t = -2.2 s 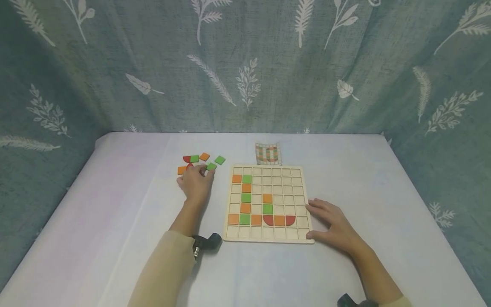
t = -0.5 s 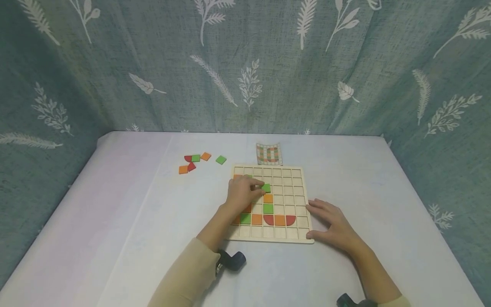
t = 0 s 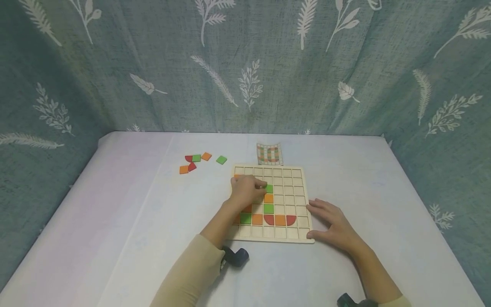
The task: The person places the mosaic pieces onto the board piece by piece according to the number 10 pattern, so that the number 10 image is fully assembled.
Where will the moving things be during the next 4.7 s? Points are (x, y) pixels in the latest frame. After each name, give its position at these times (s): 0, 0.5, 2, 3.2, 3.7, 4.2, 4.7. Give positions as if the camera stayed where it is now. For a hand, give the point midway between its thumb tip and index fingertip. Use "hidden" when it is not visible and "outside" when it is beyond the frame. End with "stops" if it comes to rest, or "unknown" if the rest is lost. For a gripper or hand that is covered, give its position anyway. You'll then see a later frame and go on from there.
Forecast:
orange square tile: (184, 170) (184, 170) (186, 170) (215, 190) (239, 196) (263, 200) (283, 199)
left hand: (261, 187) (245, 179) (178, 170) (208, 191) (233, 197) (256, 201) (276, 200)

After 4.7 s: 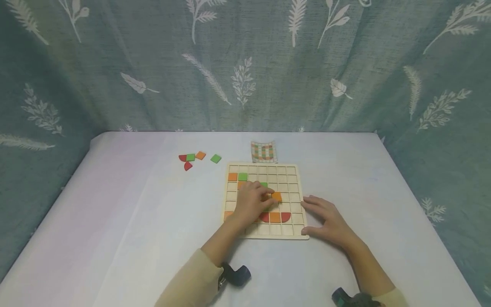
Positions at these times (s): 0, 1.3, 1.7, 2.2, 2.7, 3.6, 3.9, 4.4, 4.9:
red quarter-circle tile: (188, 166) (188, 166) (188, 166) (188, 166) (188, 166) (211, 170) (223, 172) (247, 174) (262, 177)
left hand: (270, 197) (263, 187) (238, 176) (198, 162) (182, 165) (206, 169) (219, 170) (244, 174) (258, 177)

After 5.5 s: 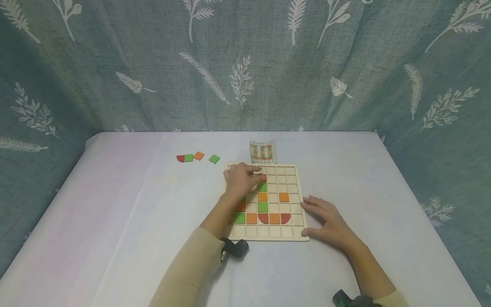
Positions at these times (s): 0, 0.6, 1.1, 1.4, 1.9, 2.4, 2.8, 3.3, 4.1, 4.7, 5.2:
green square tile: (214, 159) (214, 159) (214, 159) (215, 159) (215, 167) (234, 172) (260, 185) (284, 202) (285, 208) stops
left hand: (257, 172) (229, 162) (210, 157) (208, 159) (207, 167) (227, 173) (253, 187) (276, 204) (278, 206) (250, 188) (212, 173)

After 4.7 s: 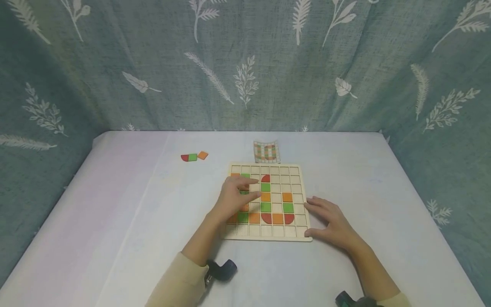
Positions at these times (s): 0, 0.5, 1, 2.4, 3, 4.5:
orange square tile: (203, 155) (203, 155) (203, 155) (226, 168) (265, 175) (275, 178)
left hand: (254, 188) (216, 172) (190, 160) (220, 169) (260, 176) (226, 164)

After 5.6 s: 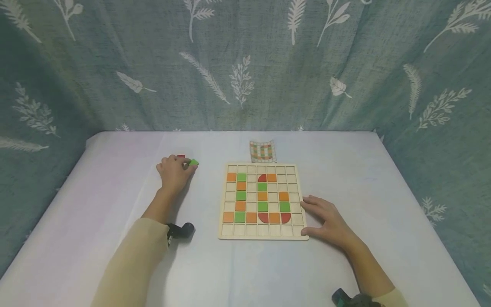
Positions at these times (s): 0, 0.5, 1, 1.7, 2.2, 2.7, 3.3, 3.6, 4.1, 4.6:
green square tile: (194, 163) (210, 173) (235, 178) (268, 185) (281, 187) stops
left hand: (187, 163) (203, 173) (229, 178) (263, 185) (276, 185) (277, 184) (245, 170) (219, 164) (175, 157) (183, 160)

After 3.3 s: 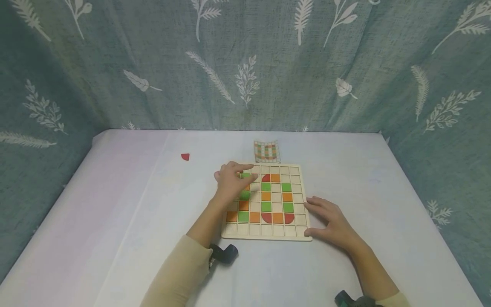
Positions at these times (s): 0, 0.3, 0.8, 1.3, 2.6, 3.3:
red quarter-circle tile: (186, 157) (186, 157) (186, 157) (193, 159) (231, 170) (275, 179)
left hand: (249, 170) (224, 163) (179, 156) (188, 159) (226, 173) (268, 179)

